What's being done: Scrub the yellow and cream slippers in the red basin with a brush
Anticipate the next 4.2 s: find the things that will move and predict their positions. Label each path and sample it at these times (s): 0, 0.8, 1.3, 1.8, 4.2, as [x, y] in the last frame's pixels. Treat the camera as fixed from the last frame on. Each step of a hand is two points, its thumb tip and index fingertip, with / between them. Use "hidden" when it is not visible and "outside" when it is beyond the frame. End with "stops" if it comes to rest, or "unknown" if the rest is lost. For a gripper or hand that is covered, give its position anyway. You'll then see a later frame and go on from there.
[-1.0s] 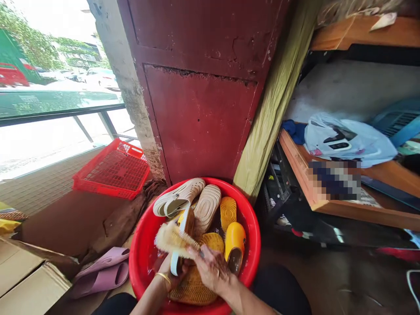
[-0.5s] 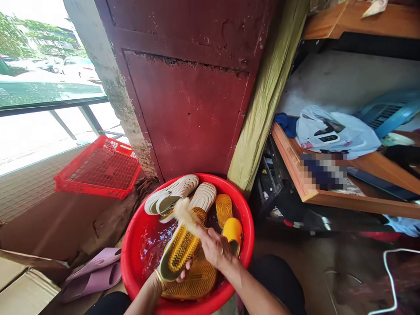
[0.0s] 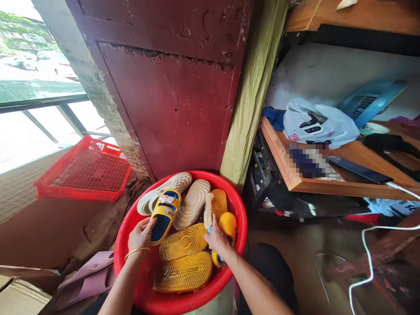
scrub brush with blue handle: [209, 217] [221, 210] [167, 239] [174, 231] [228, 201]
yellow and navy slipper: [165, 215] [158, 222] stops
yellow and teal slipper: [183, 242] [190, 226] [188, 231] [191, 225] [154, 217]
left hand: [155, 217]/[155, 218] [189, 244]/[192, 223] [178, 247]/[182, 239] [174, 247]/[177, 242] [183, 258]/[188, 235]
right hand: [205, 234]/[212, 215] [211, 209]/[214, 214] [198, 248]/[181, 233] [201, 238]/[189, 224] [227, 221]/[230, 206]

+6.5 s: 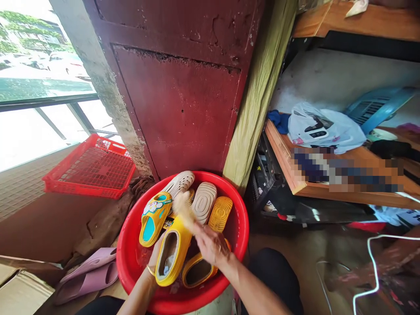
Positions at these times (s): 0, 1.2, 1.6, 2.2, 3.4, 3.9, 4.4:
scrub brush with blue handle: [188, 217] [194, 237] [187, 258] hidden [175, 240] [181, 227] [229, 210]
yellow clog slipper: hidden [184, 228] [169, 221] [185, 232] hidden [172, 229] [154, 227]
right hand: [198, 239]/[190, 224] [194, 245]/[190, 231] [193, 268]/[184, 255] unknown

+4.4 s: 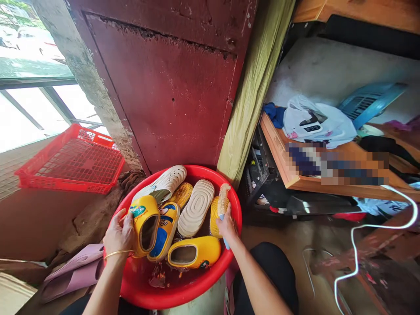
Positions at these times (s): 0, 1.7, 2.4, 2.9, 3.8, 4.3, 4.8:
scrub brush with blue handle: [223, 205] [191, 211] [187, 198] [193, 198] [199, 197] [184, 203] [150, 241]
yellow clog slipper: [144, 224] [138, 230] stops
cream clog slipper: [196, 208] [179, 239] [181, 226] [175, 224] [175, 229] [172, 222] [172, 213]
left hand: [132, 213]/[128, 211] [159, 250]/[162, 244] [173, 240]/[172, 223] [162, 222]/[165, 217] [166, 249]/[173, 237] [164, 239]/[166, 237] [159, 238]/[160, 234]
right hand: [219, 219]/[229, 202] [203, 230]/[198, 215] [202, 218]/[195, 204] [205, 218]/[198, 206] [203, 214]/[201, 200] [195, 223]/[189, 208] [180, 244]/[167, 232]

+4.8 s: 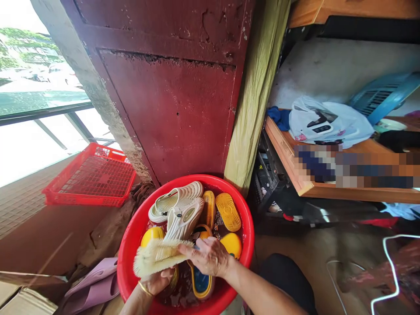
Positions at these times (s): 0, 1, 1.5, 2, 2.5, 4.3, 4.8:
scrub brush with blue handle: [161, 256] [188, 215] [219, 195] [185, 218] [202, 208] [215, 207] [220, 203]
cream clog slipper: [180, 227] [175, 238] [189, 238] [173, 215] [190, 226] [195, 240] [189, 235]
left hand: [170, 253]/[170, 247] [181, 265]/[187, 248] [187, 254]/[192, 256] [171, 238]/[161, 219] [187, 252]/[179, 230] [186, 250]/[184, 240] unknown
right hand: [190, 259]/[178, 246] [203, 234]/[198, 219] [220, 216]/[219, 201] [203, 237]/[195, 221] [215, 228]/[205, 215] [221, 228]/[215, 214] [227, 221]/[224, 208]

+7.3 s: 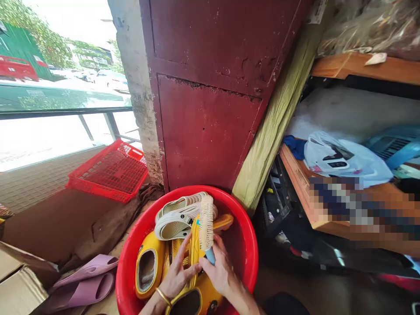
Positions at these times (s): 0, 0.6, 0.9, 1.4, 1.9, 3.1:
scrub brush with blue handle: [207, 229] [208, 215] [209, 217] [212, 220] [211, 216] [232, 216]
yellow and teal slipper: [196, 245] [195, 251] [189, 250] [187, 252] [187, 260] [181, 231]
right hand: [206, 257]/[205, 237] [222, 243]/[212, 225] [220, 244]/[211, 227] [217, 243]/[212, 227] [219, 241]/[213, 225] [231, 231]/[238, 216]

